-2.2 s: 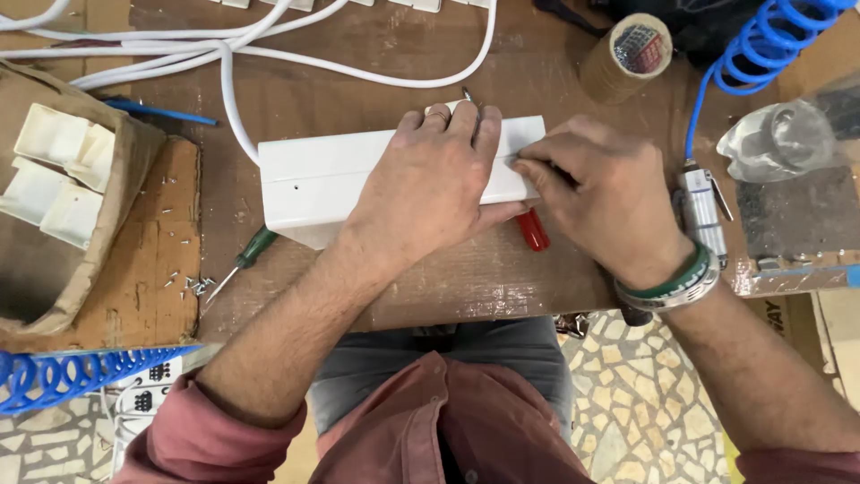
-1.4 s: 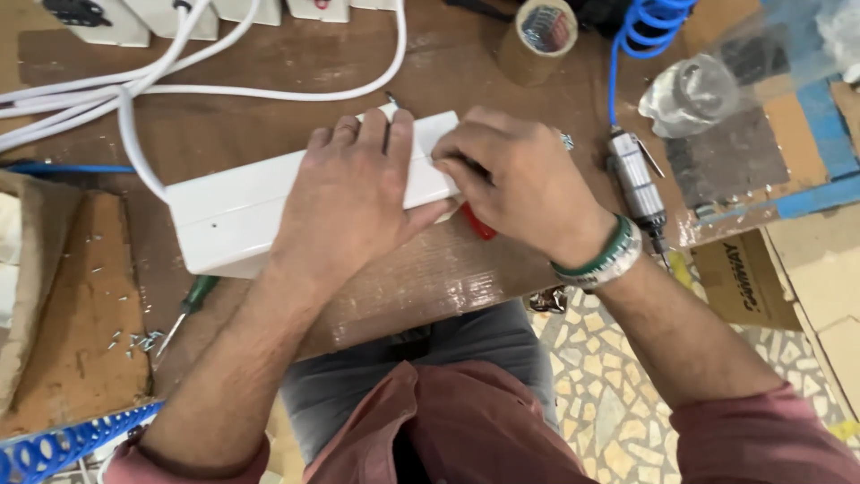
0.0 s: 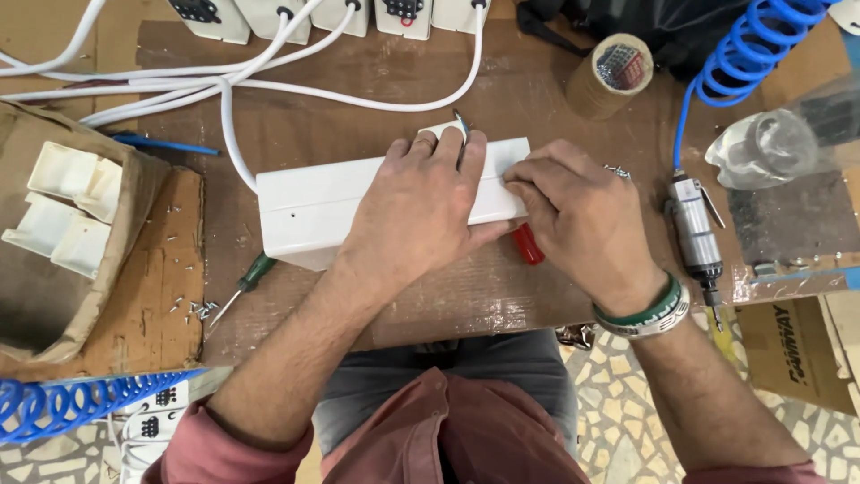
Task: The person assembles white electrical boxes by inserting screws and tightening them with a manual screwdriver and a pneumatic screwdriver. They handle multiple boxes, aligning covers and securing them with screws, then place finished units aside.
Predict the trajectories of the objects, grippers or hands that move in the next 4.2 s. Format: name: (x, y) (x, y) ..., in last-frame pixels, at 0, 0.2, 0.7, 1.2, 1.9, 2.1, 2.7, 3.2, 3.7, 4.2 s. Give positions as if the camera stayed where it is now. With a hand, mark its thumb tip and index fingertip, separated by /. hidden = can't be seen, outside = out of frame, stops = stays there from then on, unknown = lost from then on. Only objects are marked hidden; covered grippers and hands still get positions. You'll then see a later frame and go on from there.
red-headed mallet with black grip: (628, 342) (628, 342) (628, 342) (628, 342) hidden hidden hidden (583, 235) (573, 318) (568, 291)
right hand: (522, 184)/(515, 176) (519, 186)/(517, 178) (511, 192)/(516, 177) (514, 184)/(506, 174) (509, 192)/(510, 171) (510, 185)/(516, 175) (514, 196)/(512, 163) (590, 280)/(615, 268) (533, 354)/(517, 354) (547, 325)/(526, 346)

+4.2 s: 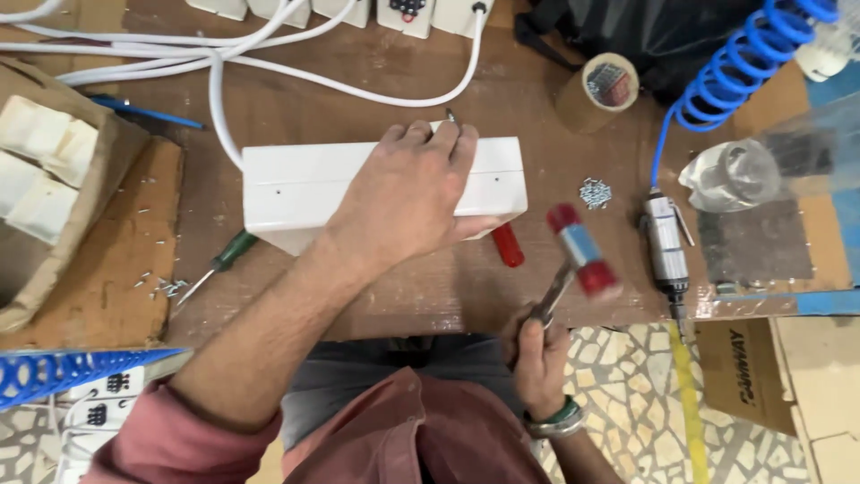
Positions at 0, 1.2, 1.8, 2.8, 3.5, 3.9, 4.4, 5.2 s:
red-headed mallet with black grip: (554, 289) (546, 213) stops
green-handled screwdriver: (219, 263) (219, 263) (219, 263) hidden (552, 165) (501, 136) (454, 58) (498, 112)
left hand: (502, 217)/(456, 127) (500, 213)/(460, 121) (499, 213)/(454, 124) (483, 204)/(447, 139) (482, 217)/(446, 131) (477, 212)/(443, 127) (485, 209)/(441, 128) (488, 207)/(442, 122)
right hand: (532, 320)/(510, 341) (595, 182)/(600, 180) (597, 189)/(606, 182) (295, 293)/(279, 298) (546, 169)/(566, 149) (627, 93)/(572, 159) outside/(538, 70) (658, 17)/(608, 98)

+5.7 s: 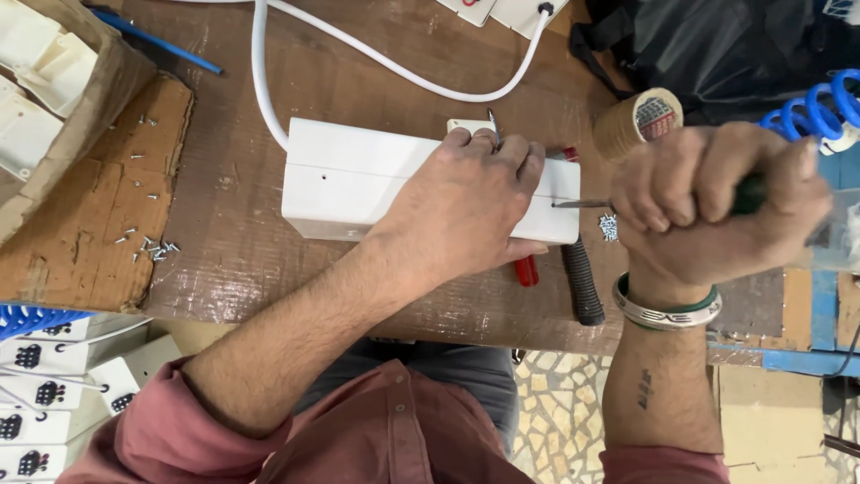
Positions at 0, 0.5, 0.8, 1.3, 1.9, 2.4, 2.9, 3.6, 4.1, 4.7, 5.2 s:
white electrical box with cable: (430, 190) (427, 186) (430, 189) (427, 187) (426, 187) (416, 192) (411, 197) (420, 189) stops
green-handled screwdriver: (652, 199) (642, 138) (658, 178) (646, 118) (740, 196) (635, 194) (596, 189) stops
right hand: (810, 154)/(726, 214) (732, 64)/(682, 156) (746, 123)/(688, 195) (739, 16)/(683, 115) outside/(806, 173) (596, 166)/(608, 180) (650, 241)/(649, 225) (641, 232)/(645, 221) (555, 212)/(557, 194) (563, 210)/(552, 193) (551, 222)/(556, 192)

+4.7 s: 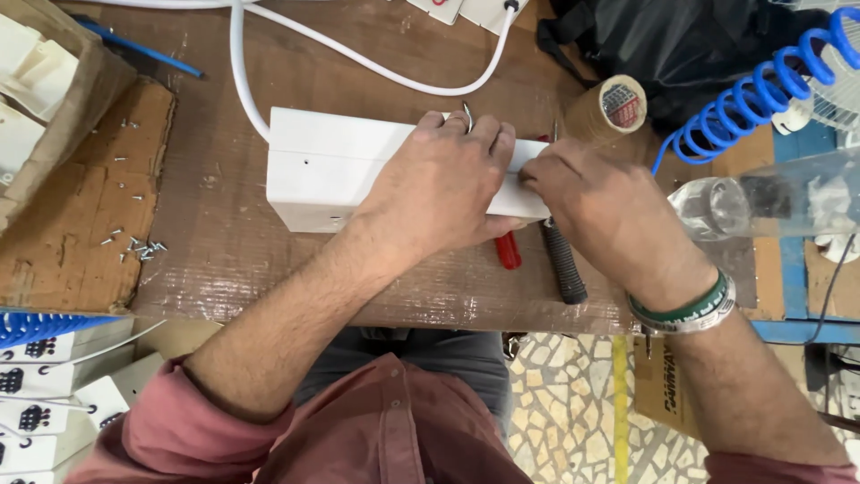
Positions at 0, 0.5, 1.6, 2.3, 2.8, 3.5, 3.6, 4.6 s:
silver pneumatic screwdriver: hidden hidden hidden hidden (667, 256) (705, 54) (697, 53) (703, 77)
right hand: (545, 187)/(534, 172) (536, 200)/(537, 170) (541, 193)/(536, 175) (627, 219)/(640, 204) (658, 265)/(677, 248) (635, 34)/outside (625, 38)/outside (624, 64)/(633, 17)

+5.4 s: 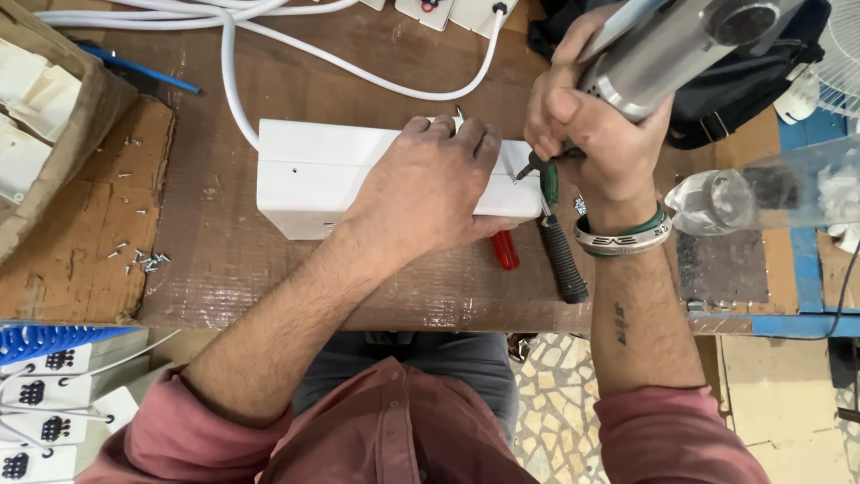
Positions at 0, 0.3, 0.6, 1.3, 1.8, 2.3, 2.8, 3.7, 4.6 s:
silver pneumatic screwdriver: (658, 65) (663, 77) (656, 86) (642, 88) (634, 87) (640, 83) outside (817, 246) (475, 203)
left hand: (505, 215)/(473, 144) (508, 212)/(477, 140) (505, 211)/(474, 144) (507, 214)/(477, 143) (511, 215)/(477, 147) (512, 220)/(477, 139) (596, 255)/(613, 239) (627, 250)/(620, 247) (321, 270)/(338, 264)
right hand: (557, 101)/(572, 50) (555, 113)/(578, 70) (540, 119)/(564, 67) (534, 125)/(568, 81) (532, 128)/(568, 86) (537, 120)/(569, 62) (831, 221)/outside (759, 240)/(772, 242) (463, 169)/(457, 69)

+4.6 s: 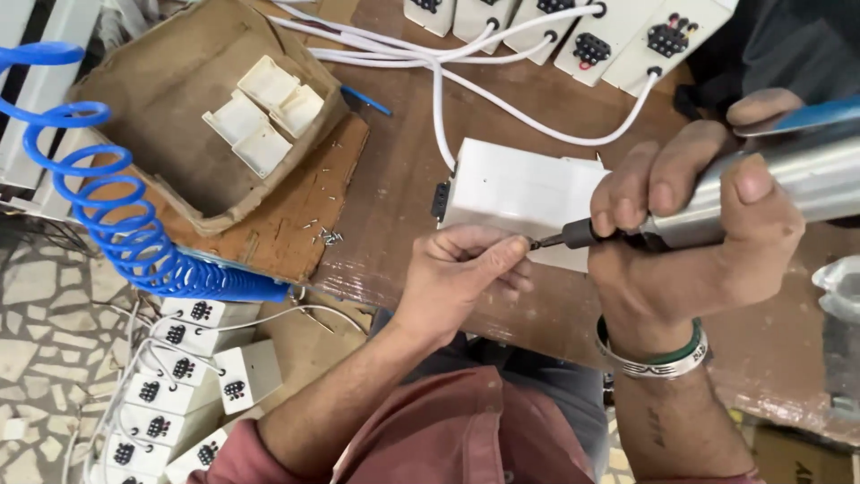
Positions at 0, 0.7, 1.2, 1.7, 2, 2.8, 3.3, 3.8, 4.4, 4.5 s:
white electrical box with cable: (527, 202) (527, 202) (527, 202) (527, 202) (527, 202) (527, 202) (527, 202) (527, 202) (535, 264) (531, 274)
silver pneumatic screwdriver: (746, 195) (646, 132) (593, 67) (567, 73) (539, 68) (530, 60) (527, 61) (656, 100) (784, 329) (783, 326)
small silver screw: (531, 246) (499, 222) (486, 183) (485, 185) (479, 186) hidden hidden hidden hidden hidden
left hand: (517, 249)/(524, 250) (489, 236)/(507, 220) (477, 192)/(469, 117) (475, 196)/(468, 122) (473, 197)/(461, 128) (456, 197)/(450, 133) (457, 194)/(450, 132) (457, 192)/(461, 128) (462, 250)/(457, 196) (454, 256)/(443, 214)
right hand: (752, 169)/(752, 107) (679, 108)/(670, 54) (542, 90)/(596, 26) (520, 101)/(531, 50) (484, 112)/(500, 60) (480, 122)/(498, 77) (476, 123)/(503, 83) (577, 100)/(623, 69) (757, 347)/(813, 324) (745, 332)/(778, 322)

